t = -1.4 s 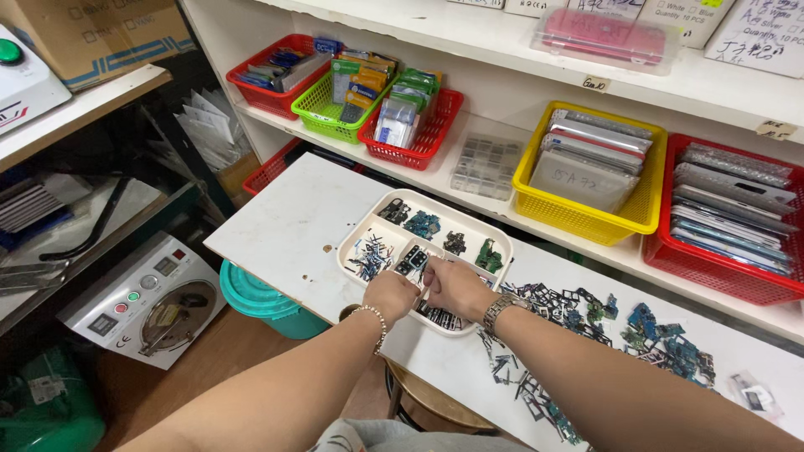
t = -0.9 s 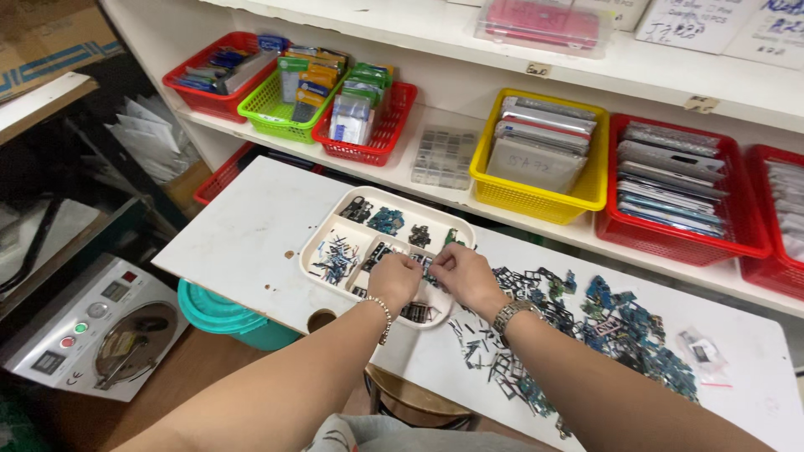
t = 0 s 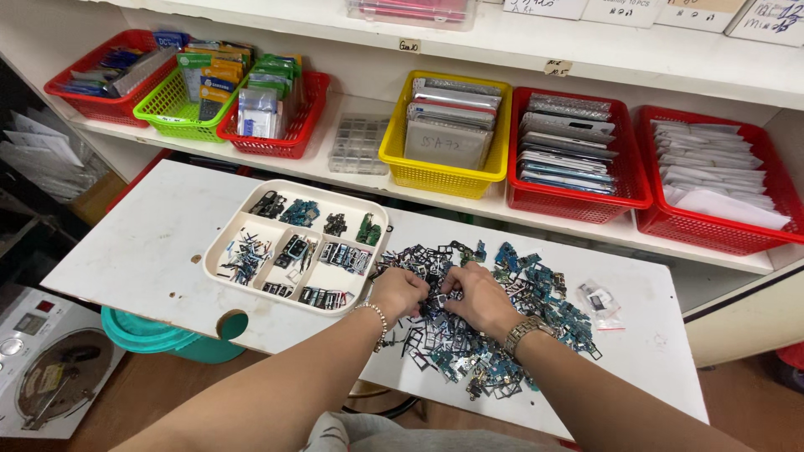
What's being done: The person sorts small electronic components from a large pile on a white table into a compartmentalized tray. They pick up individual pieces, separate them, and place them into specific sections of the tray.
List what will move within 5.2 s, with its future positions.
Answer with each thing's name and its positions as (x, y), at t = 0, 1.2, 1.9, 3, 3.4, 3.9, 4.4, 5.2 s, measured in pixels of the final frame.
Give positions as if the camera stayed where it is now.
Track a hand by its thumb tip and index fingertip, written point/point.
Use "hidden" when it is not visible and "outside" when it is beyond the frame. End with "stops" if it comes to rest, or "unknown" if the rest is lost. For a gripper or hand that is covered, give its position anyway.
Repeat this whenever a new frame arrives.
thin dark metal strips: hidden (341, 266) (296, 260) (278, 262) (304, 250) stops
left hand: (426, 292)/(428, 292) (300, 270)/(302, 270) (263, 266)/(272, 261) (265, 270)/(273, 268) (272, 255)/(281, 252) (373, 254)/(377, 250) (415, 287)/(417, 283) (440, 288)/(442, 287)
right hand: (447, 307)/(448, 291) (347, 269)/(347, 264) (303, 260)/(308, 256) (298, 271)/(291, 270) (322, 238)/(315, 242) (416, 260)/(413, 257) (452, 307)/(454, 288) (459, 274)/(452, 272)

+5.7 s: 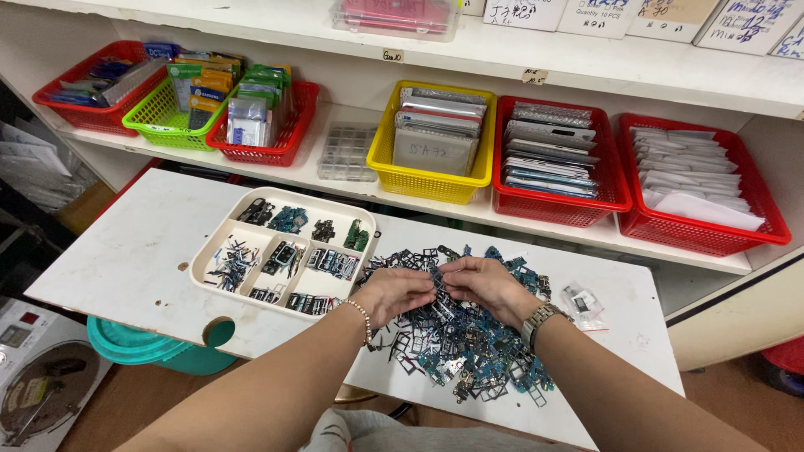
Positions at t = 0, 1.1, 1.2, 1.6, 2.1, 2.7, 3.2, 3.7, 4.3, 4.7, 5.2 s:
bunch of small dark SIM trays: (438, 284) (288, 266) (275, 266) (258, 274) hidden hidden hidden hidden hidden hidden hidden
bunch of tiny thin phone parts: hidden hidden hidden hidden hidden hidden hidden hidden (375, 306) (388, 280) (385, 273)
left hand: (427, 282)/(430, 279) (275, 268)/(277, 270) (253, 273)/(263, 266) (247, 281)/(254, 277) (336, 260)/(341, 257) (366, 269)/(369, 267) (372, 296)/(373, 293) (372, 293)/(372, 296) (362, 295)/(367, 300) (382, 272)/(387, 273) (365, 261)/(388, 266)
right hand: (447, 277)/(441, 273) (297, 275)/(302, 270) (287, 277)/(290, 270) (262, 284)/(266, 278) (360, 248)/(365, 251) (374, 348)/(369, 319) (392, 346)/(390, 315) (391, 333)/(388, 298) (386, 311)/(395, 302) (394, 277)/(392, 281) (392, 266)/(394, 271)

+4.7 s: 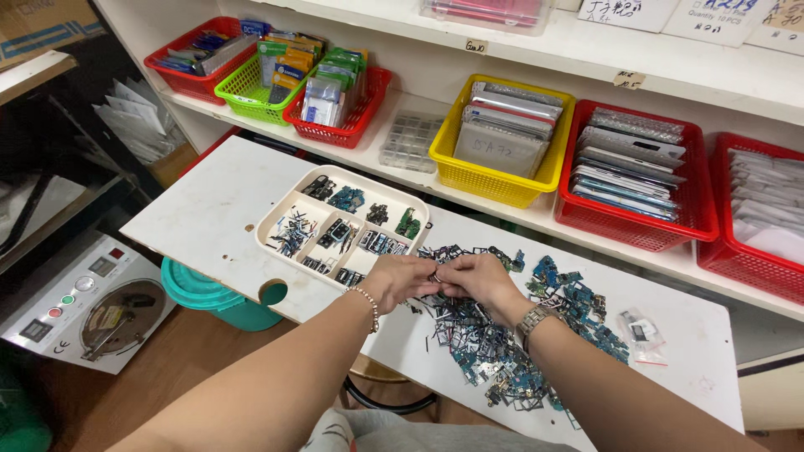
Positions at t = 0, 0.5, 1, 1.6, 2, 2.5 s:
bunch of tiny thin phone parts: (435, 275) (433, 268) (420, 260) (322, 217) (305, 216) (307, 210)
left hand: (430, 266)/(435, 268) (415, 253)/(437, 261) (417, 257)/(421, 265) (315, 214)/(322, 219) (288, 232)/(303, 229) (304, 217)/(307, 214)
right hand: (442, 273)/(439, 277) (442, 261)/(443, 267) (419, 267)/(426, 266) (325, 217)/(326, 221) (314, 212)/(310, 213) (313, 209)/(314, 210)

